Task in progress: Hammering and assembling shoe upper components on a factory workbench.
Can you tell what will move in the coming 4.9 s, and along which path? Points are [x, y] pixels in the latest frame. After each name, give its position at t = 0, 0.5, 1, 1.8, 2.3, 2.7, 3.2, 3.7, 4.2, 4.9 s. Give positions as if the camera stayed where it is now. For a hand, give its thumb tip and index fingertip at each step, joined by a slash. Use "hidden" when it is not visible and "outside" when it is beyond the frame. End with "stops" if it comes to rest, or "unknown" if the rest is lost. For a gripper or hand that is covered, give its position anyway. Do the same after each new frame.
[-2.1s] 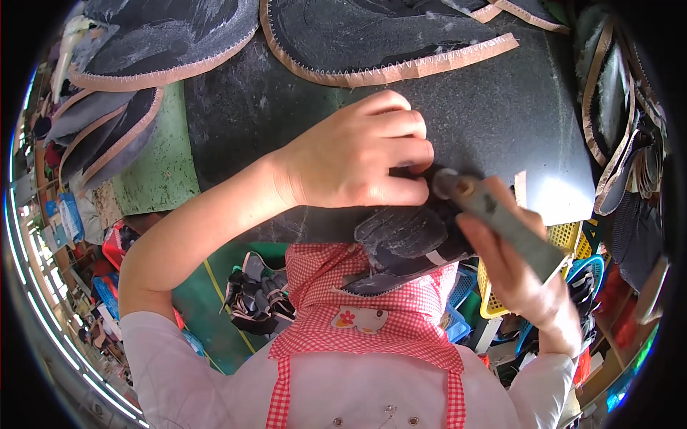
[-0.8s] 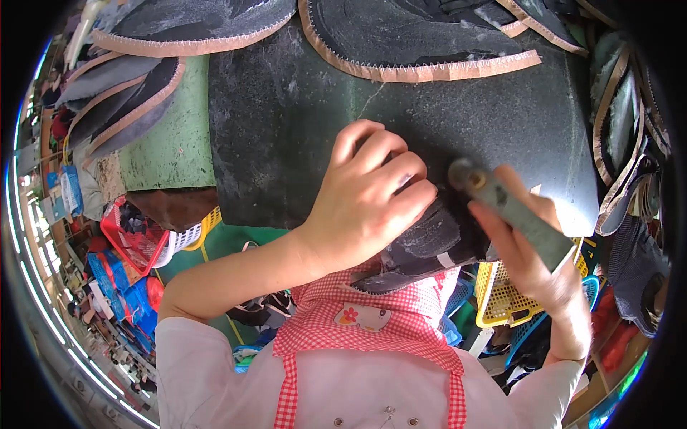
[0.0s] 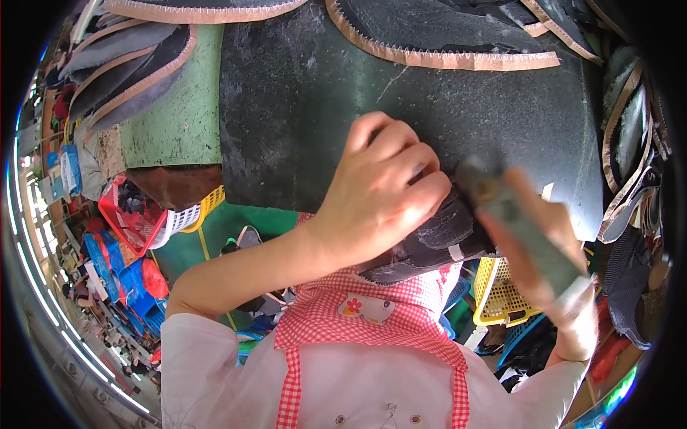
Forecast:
metal hammer with wooden handle: [517, 225] [530, 208] [506, 214] [511, 212] [528, 243] [533, 221] [542, 215] [533, 190] [523, 190] [543, 171]
black shoe upper with tan trim: [432, 236] [436, 231] [435, 235] [432, 234] [412, 222] [415, 217] [419, 214] [420, 212] [422, 212] [428, 218]
left hand: [432, 194]/[432, 185] [420, 204]/[427, 197] [412, 204]/[414, 197] [407, 203]/[409, 195] [463, 178]/[470, 167] [447, 175]/[453, 170] [436, 168]/[446, 158] [423, 162]/[436, 151] [423, 162]/[437, 145] [426, 167]/[432, 157]
right hand: [485, 217]/[493, 192] [496, 211]/[502, 195] [480, 224]/[482, 197] [479, 235]/[479, 213] [502, 247]/[505, 233] [510, 228]/[516, 204] [497, 218]/[505, 194] [486, 211]/[497, 159] [481, 210]/[488, 160] [497, 188]/[505, 141]

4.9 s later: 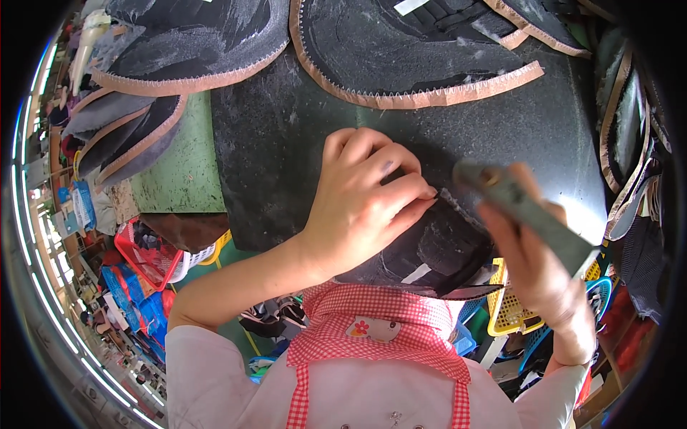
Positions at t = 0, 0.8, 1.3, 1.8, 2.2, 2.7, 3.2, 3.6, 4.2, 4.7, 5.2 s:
metal hammer with wooden handle: [523, 210] [504, 224] [515, 236] [601, 177] [602, 179] [601, 182] [601, 182] [594, 173] [584, 163] [521, 286] [510, 276]
black shoe upper with tan trim: [421, 252] [427, 256] [434, 253] [434, 251] [310, 92] outside outside [207, 8] stops
black shoe upper with tan trim: hidden hidden hidden hidden hidden hidden hidden [556, 248] [447, 268] [436, 276] [437, 267]
left hand: [416, 203]/[420, 195] [420, 207]/[421, 203] [419, 225]/[425, 181] [424, 239]/[447, 210] [257, 57]/[240, 8] outside outside [577, 220]/[597, 133] [430, 224]/[466, 181] [434, 228]/[459, 209] [447, 193]/[450, 184]
right hand: [484, 221]/[489, 172] [477, 221]/[482, 211] [473, 225]/[476, 210] [577, 170]/[590, 159] [593, 153]/[610, 138] unknown

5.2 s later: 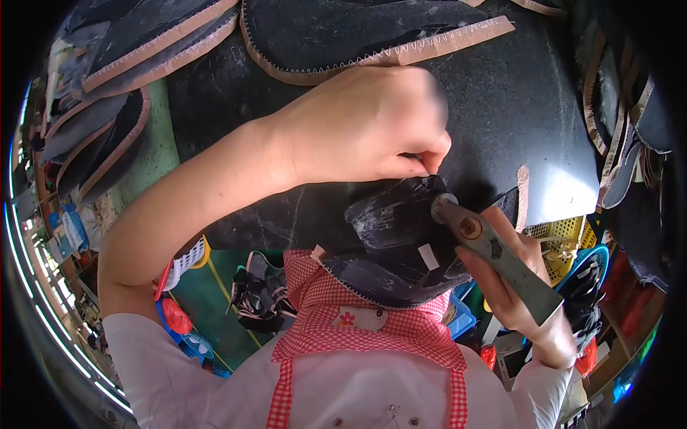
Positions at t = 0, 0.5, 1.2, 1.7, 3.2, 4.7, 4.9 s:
metal hammer with wooden handle: [495, 251] [511, 218] [487, 230] [519, 186] [459, 244] [466, 211] [551, 217]
black shoe upper with tan trim: [413, 247] [407, 247] [403, 248] [407, 247] [401, 262] [393, 254] [401, 224]
left hand: [417, 166]/[419, 156] [402, 177]/[413, 169] [390, 185]/[400, 177] [394, 195]/[402, 185] [391, 205]/[386, 193] [359, 209]/[357, 200] [391, 138]/[387, 126]
right hand: [467, 254]/[470, 227] [472, 235]/[476, 181] [460, 239]/[457, 195] [468, 205]/[471, 166] [455, 228]/[460, 205] [446, 236]/[449, 210] [511, 215]/[507, 195]

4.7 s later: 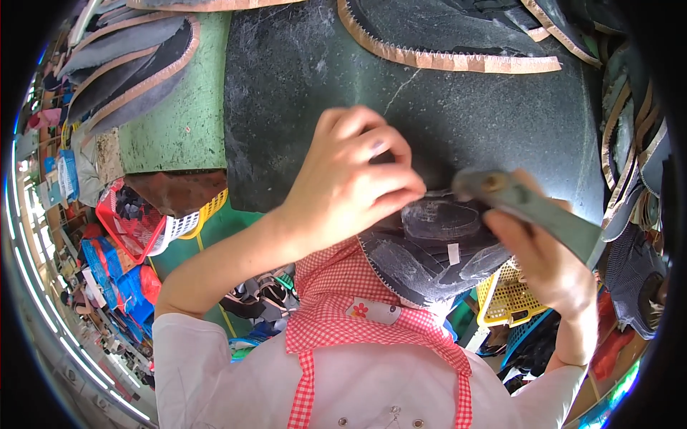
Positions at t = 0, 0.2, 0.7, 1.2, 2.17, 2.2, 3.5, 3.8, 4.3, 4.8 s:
metal hammer with wooden handle: [526, 206] [585, 225] [576, 219] [561, 197] [541, 194] [545, 191] [561, 180] [554, 183] [584, 169] [600, 192]
black shoe upper with tan trim: [435, 245] [453, 219] [454, 223] [449, 224] [452, 229] [453, 230] [457, 229] [464, 235] [450, 294] hidden
left hand: [408, 195]/[411, 184] [455, 133]/[455, 122] [461, 174]/[471, 166] [441, 179]/[461, 167] [447, 178]/[455, 165] [446, 177]/[453, 162] [441, 183]/[449, 175] [447, 205]/[453, 177] [450, 216]/[474, 191] outside
right hand: [495, 231]/[500, 208] [549, 221]/[546, 204] [524, 227]/[538, 207] [512, 213]/[518, 173] [504, 204]/[509, 163] [504, 206]/[509, 164] [514, 187]/[523, 170] [515, 183]/[520, 164] [564, 175]/[576, 163] [591, 90]/[601, 75]

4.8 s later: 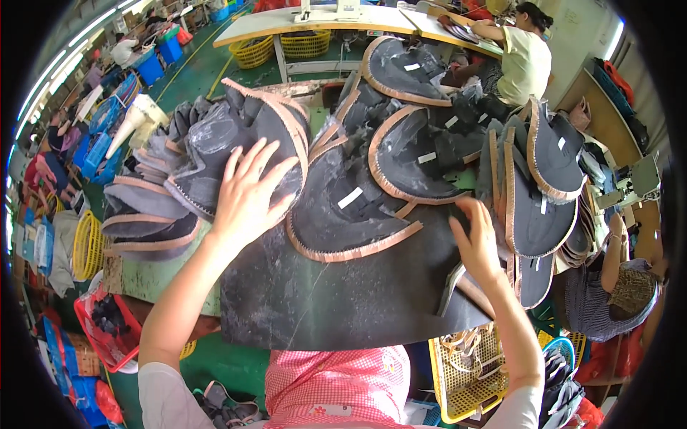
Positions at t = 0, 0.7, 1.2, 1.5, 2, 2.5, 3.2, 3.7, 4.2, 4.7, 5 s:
black shoe upper with tan trim: [238, 156] [245, 139] [252, 136] stops
black shoe upper with tan trim: [419, 158] [416, 168] [432, 171] [419, 174] [415, 188] [403, 188] [399, 190] [412, 191] [422, 197] [421, 202] [423, 219]
black shoe upper with tan trim: [455, 118] [455, 118] [455, 118] [455, 118] [434, 122] [429, 134] [446, 140] [474, 136] stops
left hand: [276, 187]/[280, 155] [310, 147]/[314, 112] [411, 185]/[427, 137] [404, 174]/[418, 122] [399, 178]/[414, 163] [386, 183]/[404, 171] [360, 181]/[370, 168] [430, 139]/[426, 130] [412, 166]/[412, 166] [411, 152]/[402, 149] [429, 167]/[413, 164]
right hand: [455, 221]/[461, 205] [436, 153]/[450, 145] [446, 139]/[466, 123] [429, 153]/[441, 136] [430, 147]/[421, 144] [435, 146]/[436, 146] [451, 141]/[478, 121] [418, 158]/[431, 164] [423, 149]/[429, 160] [433, 177]/[436, 168] [442, 192]/[447, 185]

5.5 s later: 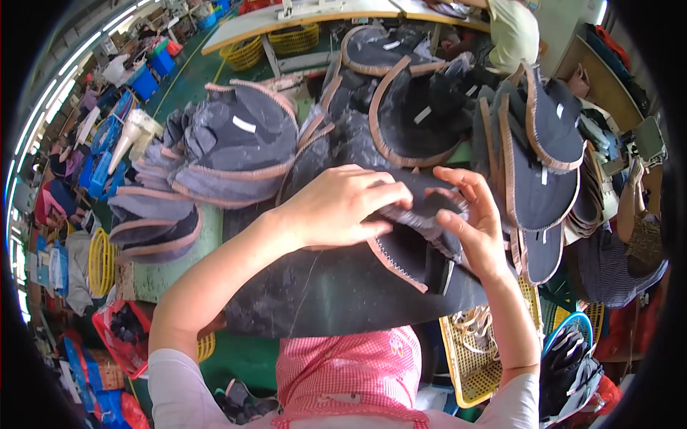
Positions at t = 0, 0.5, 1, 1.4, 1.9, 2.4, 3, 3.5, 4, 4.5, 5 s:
metal hammer with wooden handle: [448, 275] [448, 275] [448, 275] [448, 275] [454, 256] [387, 310] [376, 294] [386, 300] [378, 273] [365, 279] [361, 271]
black shoe upper with tan trim: [413, 220] [407, 229] [451, 215] [409, 324] [361, 340] [357, 342] [353, 340] stops
left hand: [388, 222]/[400, 198] [358, 262]/[390, 256] [411, 205]/[408, 153] [390, 296]/[395, 276] [357, 303]/[363, 271] [358, 300]/[364, 289] [354, 302]/[367, 277] [360, 291]/[361, 285] [354, 296]/[356, 290] [346, 299]/[349, 290] [346, 307]/[349, 295]
right hand: [433, 223]/[444, 177] [426, 285]/[416, 276] [503, 235]/[514, 227] [438, 302]/[440, 297] [475, 262]/[480, 249] [403, 340]/[409, 327] [398, 326]/[396, 308] [395, 343]/[399, 310] [393, 321]/[392, 289] [389, 320]/[388, 299] [391, 312]/[390, 281]

